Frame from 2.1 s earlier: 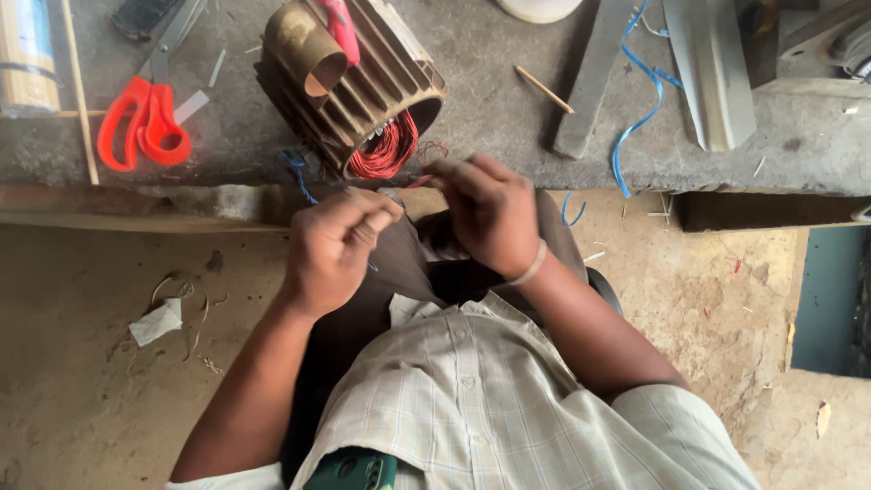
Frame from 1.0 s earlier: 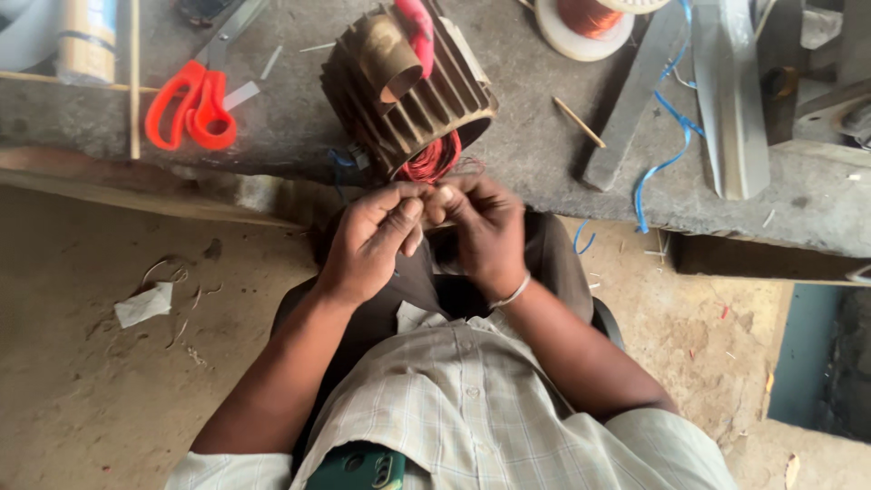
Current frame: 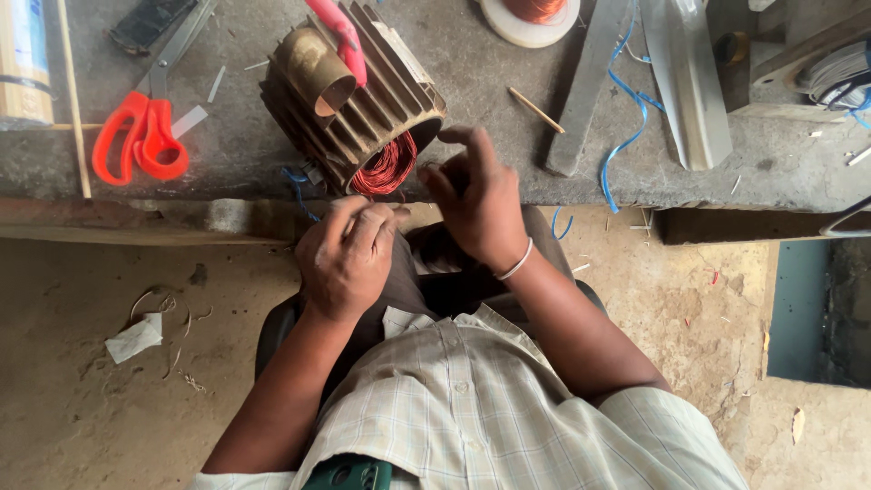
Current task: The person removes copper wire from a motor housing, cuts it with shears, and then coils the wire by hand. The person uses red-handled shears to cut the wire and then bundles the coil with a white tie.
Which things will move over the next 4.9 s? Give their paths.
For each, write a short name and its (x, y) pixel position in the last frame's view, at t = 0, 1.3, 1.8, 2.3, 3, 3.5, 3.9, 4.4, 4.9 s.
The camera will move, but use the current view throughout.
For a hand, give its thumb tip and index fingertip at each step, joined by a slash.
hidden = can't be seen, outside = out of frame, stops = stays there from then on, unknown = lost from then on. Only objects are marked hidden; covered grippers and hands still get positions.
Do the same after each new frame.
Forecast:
red-handled shears: (147, 103) (155, 95) (144, 66) (229, 199) (480, 280) (510, 241) (492, 261) (471, 264) (458, 267)
left hand: (396, 211)/(383, 215) (190, 121)/(134, 79) (169, 80)/(154, 88) (229, 193)/(229, 182) (483, 277)/(476, 261) (411, 156)/(408, 149) (406, 154)/(401, 142) (406, 154)/(409, 140) (405, 163)/(413, 143)
right hand: (425, 171)/(447, 134) (432, 330)/(427, 322) unknown

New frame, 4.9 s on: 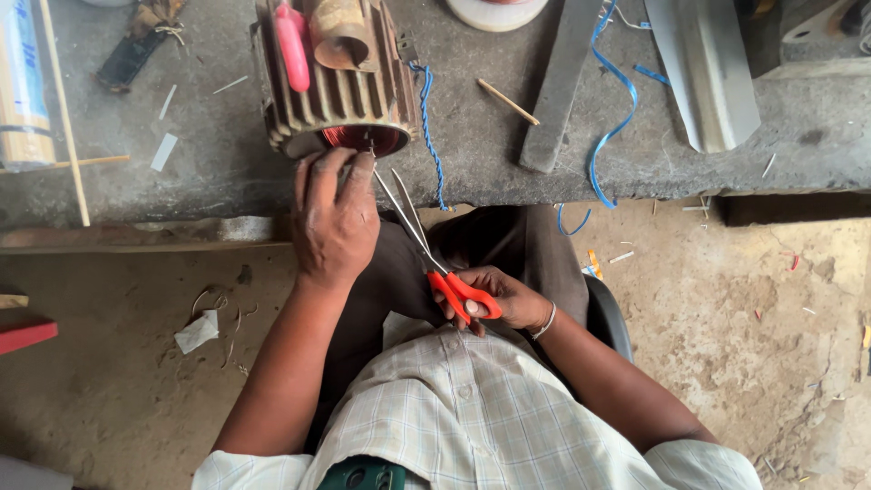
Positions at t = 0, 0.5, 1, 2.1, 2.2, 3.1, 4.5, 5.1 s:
red-handled shears: (440, 272) (425, 266) (394, 239) (390, 230) (390, 229) (448, 294) (455, 293) (497, 288)
left hand: (363, 172)/(366, 151) (357, 168)/(360, 153) (355, 169)/(359, 155) (356, 167)/(358, 157) (356, 168)/(358, 157) (336, 178)/(331, 165) (367, 130)/(363, 146) (374, 161)/(361, 136)
right hand: (466, 308)/(437, 299) (448, 299)/(417, 292) (409, 276)/(394, 277) (404, 260)/(381, 257) (401, 260)/(380, 256) (473, 343)/(453, 312) (479, 339)/(458, 299) (524, 355)/(499, 311)

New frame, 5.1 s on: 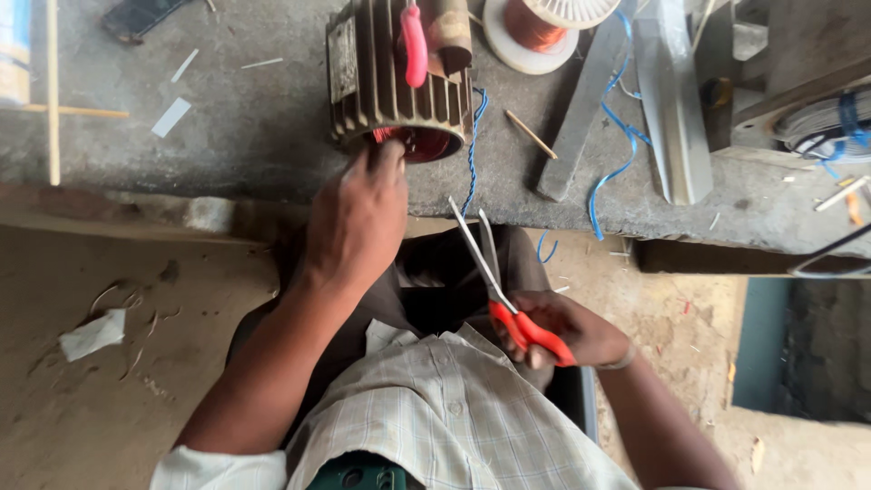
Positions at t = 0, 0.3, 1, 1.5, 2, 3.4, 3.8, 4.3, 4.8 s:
finned metal motor housing: (401, 79) (387, 75) (380, 75) stops
red-handled shears: (501, 302) (523, 270) (506, 244) (493, 261) (461, 258) (490, 263) (461, 279) stops
left hand: (407, 168)/(398, 143) (404, 175)/(396, 136) (402, 180)/(399, 140) (404, 186)/(397, 141) (408, 183)/(401, 142) (404, 188)/(398, 141) (404, 185)/(398, 140) (400, 184)/(397, 149) (396, 176)/(394, 145)
right hand: (527, 365)/(498, 324) (533, 323)/(540, 319) (513, 256)/(546, 308) (502, 288)/(531, 323) (456, 300)/(460, 282) (498, 299)/(510, 310) (493, 307)/(474, 319) (475, 310)/(470, 320) (477, 309)/(466, 316)

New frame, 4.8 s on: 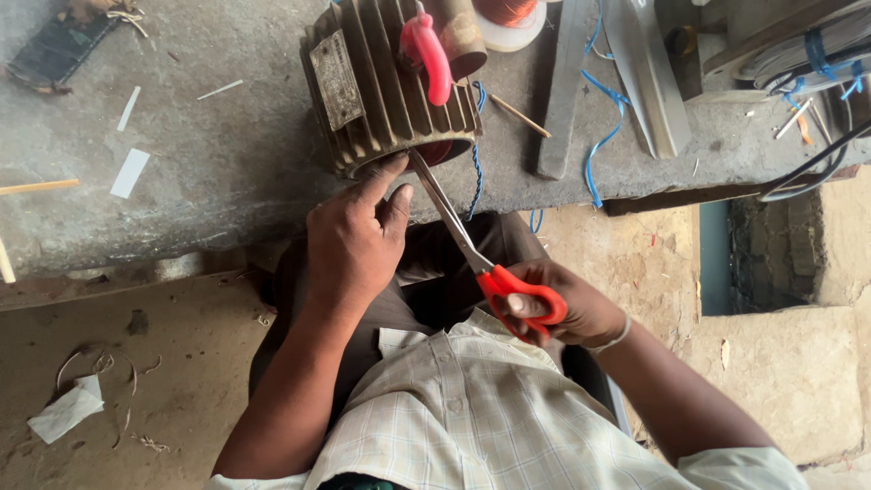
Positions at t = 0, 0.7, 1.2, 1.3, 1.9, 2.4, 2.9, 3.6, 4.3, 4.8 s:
red-handled shears: (487, 272) (458, 271) (459, 272) (459, 272) (455, 265) (456, 260) (452, 257) (450, 257) (451, 244) (448, 248)
left hand: (411, 187)/(404, 155) (409, 190)/(400, 154) (410, 191)/(402, 155) (411, 191)/(403, 155) (411, 189)/(403, 156) (408, 190)/(403, 157) (408, 192)/(403, 160) (408, 192)/(404, 161) (409, 179)/(400, 153) (405, 166)/(405, 155)
right hand: (516, 303)/(497, 309) (482, 311)/(467, 311) (478, 309)/(469, 312) (479, 310)/(467, 312) (480, 301)/(469, 306) (482, 294)/(459, 295) (476, 293)/(453, 290) (473, 292)/(454, 290) (462, 299)/(451, 272) (459, 291)/(452, 278)

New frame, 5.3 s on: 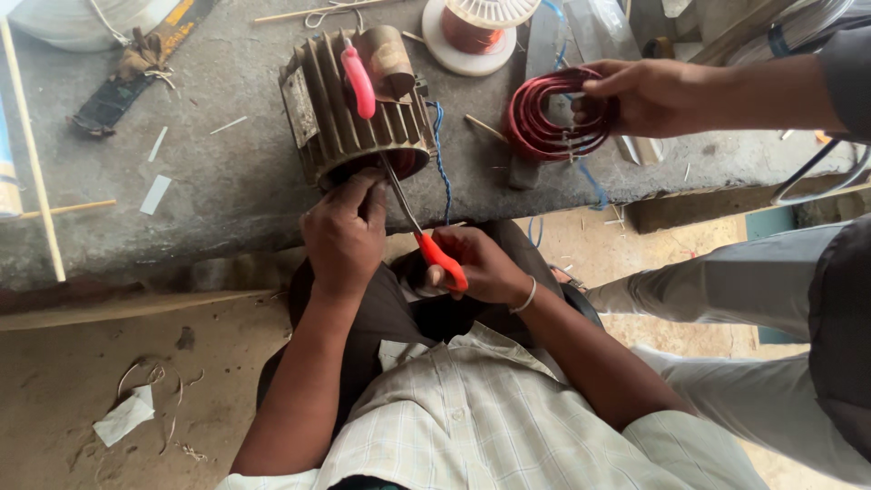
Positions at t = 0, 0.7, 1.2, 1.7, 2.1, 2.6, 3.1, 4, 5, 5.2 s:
red-handled shears: (421, 238) (476, 310) (475, 309) (471, 306) (467, 310) (471, 308) (473, 308) (472, 308) (153, 238) (104, 251)
small white string tie: hidden hidden hidden hidden hidden hidden hidden (323, 311) (314, 348) (314, 348)
left hand: (381, 183)/(379, 174) (373, 176)/(369, 170) (379, 181)/(382, 158) (366, 184)/(370, 177) (373, 185)/(370, 174) (383, 188)/(380, 185) (376, 184)/(383, 161) (288, 301)/(268, 314) (431, 468)/(447, 441) outside/(426, 466)
right hand: (427, 279)/(427, 268) (489, 356)/(497, 329) (489, 352)/(493, 327) (491, 346)/(488, 323) (497, 351)/(485, 324) (499, 348)/(490, 323) (498, 346)/(490, 321) (502, 347)/(491, 322) (239, 287)/(212, 259) (298, 327)/(284, 315)

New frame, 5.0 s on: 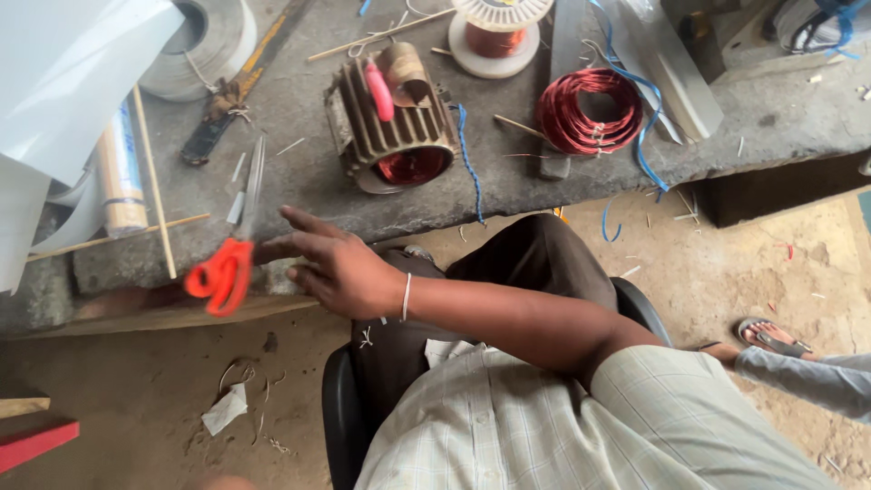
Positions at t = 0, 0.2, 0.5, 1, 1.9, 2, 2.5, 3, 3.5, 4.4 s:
finned metal motor housing: (391, 120) (391, 120) (391, 120) (391, 120) (391, 120) (391, 120) (391, 120) (391, 120) (395, 115) (322, 124)
red-handled shears: (235, 245) (201, 256) stops
left hand: (463, 442)/(481, 420) (443, 470)/(463, 444) (446, 439)/(465, 417) (403, 298)/(387, 294) (363, 401)/(314, 389) (362, 398)/(313, 385) (359, 403)/(321, 395) (381, 280)/(355, 262) (440, 113)/(425, 102) (247, 118)/(238, 82)
right hand: (297, 279)/(276, 256) (349, 316)/(336, 306) (514, 262)/(506, 254) (616, 207)/(611, 200) (618, 264)/(611, 252) (619, 272)/(608, 264) (616, 263)/(609, 261) (613, 258)/(600, 254) (614, 259)/(594, 249) (359, 107)/(362, 92)

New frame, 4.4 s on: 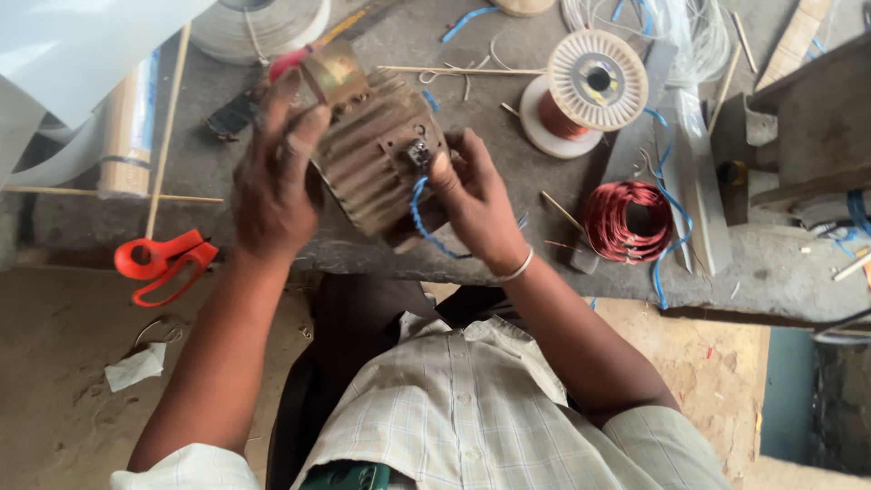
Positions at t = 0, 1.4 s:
finned metal motor housing: (374, 152) (367, 208)
left hand: (310, 136)/(323, 108) (306, 247)/(306, 181)
right hand: (431, 166)/(429, 140) (415, 390)/(399, 340)

